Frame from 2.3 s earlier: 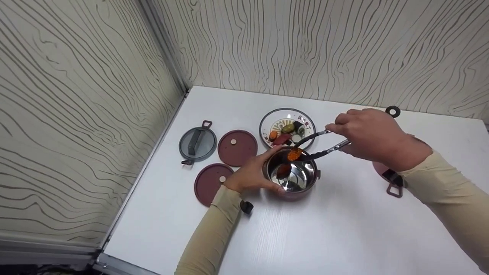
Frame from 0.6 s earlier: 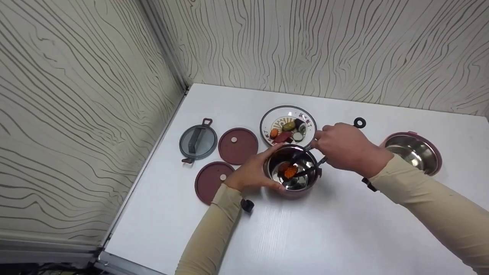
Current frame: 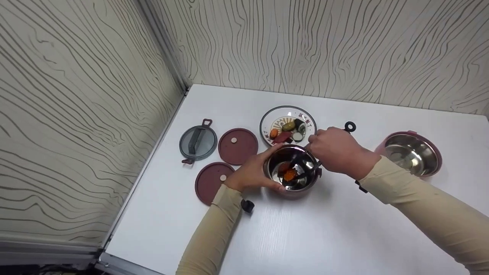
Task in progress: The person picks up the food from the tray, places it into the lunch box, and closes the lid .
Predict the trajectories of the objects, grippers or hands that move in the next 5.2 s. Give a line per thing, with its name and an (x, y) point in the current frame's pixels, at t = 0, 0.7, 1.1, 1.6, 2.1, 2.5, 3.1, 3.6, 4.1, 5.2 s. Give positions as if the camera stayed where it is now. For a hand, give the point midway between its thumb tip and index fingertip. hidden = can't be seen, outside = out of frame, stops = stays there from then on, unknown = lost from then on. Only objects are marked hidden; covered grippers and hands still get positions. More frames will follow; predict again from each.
metal tongs with black tips: (313, 157) (313, 157) (313, 155) (327, 132) (336, 120) (332, 119) (325, 118) (321, 117) (318, 116) (313, 117)
right hand: (324, 158) (324, 158) (325, 155) (338, 137) (346, 128) (341, 127) (337, 122) (333, 120) (329, 119) (325, 120)

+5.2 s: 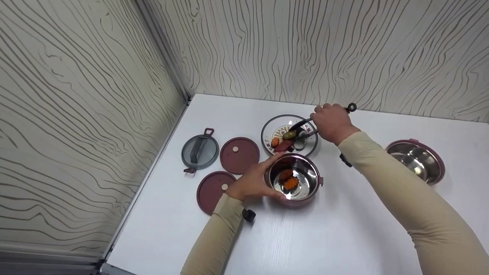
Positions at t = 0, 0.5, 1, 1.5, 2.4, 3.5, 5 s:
metal tongs with black tips: (314, 125) (316, 125) (320, 124) (323, 124) (330, 124) (336, 124) (336, 144)
yellow-green sushi piece: (290, 135) (289, 135) (291, 133) (292, 133) (293, 133) (294, 132) (293, 160)
right hand: (326, 129) (328, 131) (331, 132) (333, 133) (336, 134) (340, 134) (341, 153)

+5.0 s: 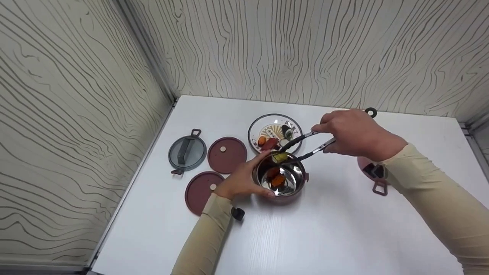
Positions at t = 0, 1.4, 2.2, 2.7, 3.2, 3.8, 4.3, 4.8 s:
metal tongs with black tips: (319, 140) (308, 159) (304, 163) (301, 163) (304, 163) (316, 153) (328, 140) (349, 135)
yellow-green sushi piece: (280, 157) (281, 182) (282, 187) (282, 190) stops
right hand: (324, 148) (321, 164) (318, 168) (316, 167) (318, 167) (326, 160) (335, 148) (356, 142)

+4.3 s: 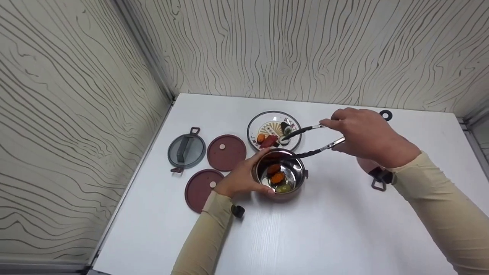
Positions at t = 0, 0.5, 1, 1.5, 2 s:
metal tongs with black tips: (327, 136) (348, 131) (376, 129) (389, 138) (394, 146)
left hand: (278, 176) (278, 176) (277, 174) (271, 152) (268, 124)
right hand: (334, 144) (354, 138) (385, 137) (397, 149) (406, 156)

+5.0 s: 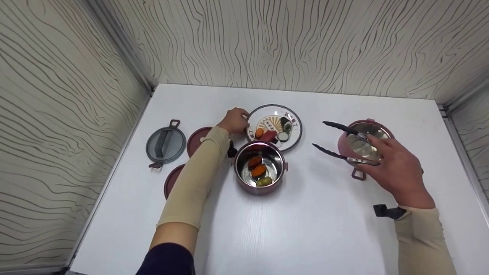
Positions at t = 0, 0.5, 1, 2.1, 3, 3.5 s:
metal tongs with black tips: (356, 147) (327, 137) (317, 133) (325, 139) (338, 138) (359, 140)
dark green sushi piece: (286, 125) (286, 125) (286, 125) (303, 127) (319, 122) (344, 124)
white patterned plate: (274, 128) (276, 129) (280, 130) (290, 136) (296, 139) (296, 139)
left hand: (254, 128) (258, 128) (260, 129) (268, 135) (274, 139) (273, 132)
right hand: (367, 159) (336, 147) (324, 143) (333, 152) (344, 149) (362, 148)

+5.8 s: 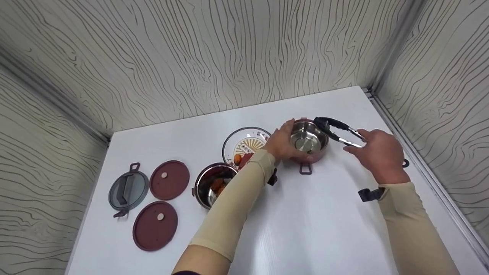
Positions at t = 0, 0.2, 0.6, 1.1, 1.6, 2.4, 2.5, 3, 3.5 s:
metal tongs with black tips: (352, 137) (350, 138) (341, 141) (334, 140) (328, 139) (327, 138) (329, 139) (345, 132) (343, 119)
dark green sushi piece: (322, 125) (320, 126) (314, 130) (308, 134) (305, 140) stops
right hand: (357, 147) (354, 148) (348, 151) (340, 150) (335, 149) (337, 148) (338, 149) (352, 142) (349, 129)

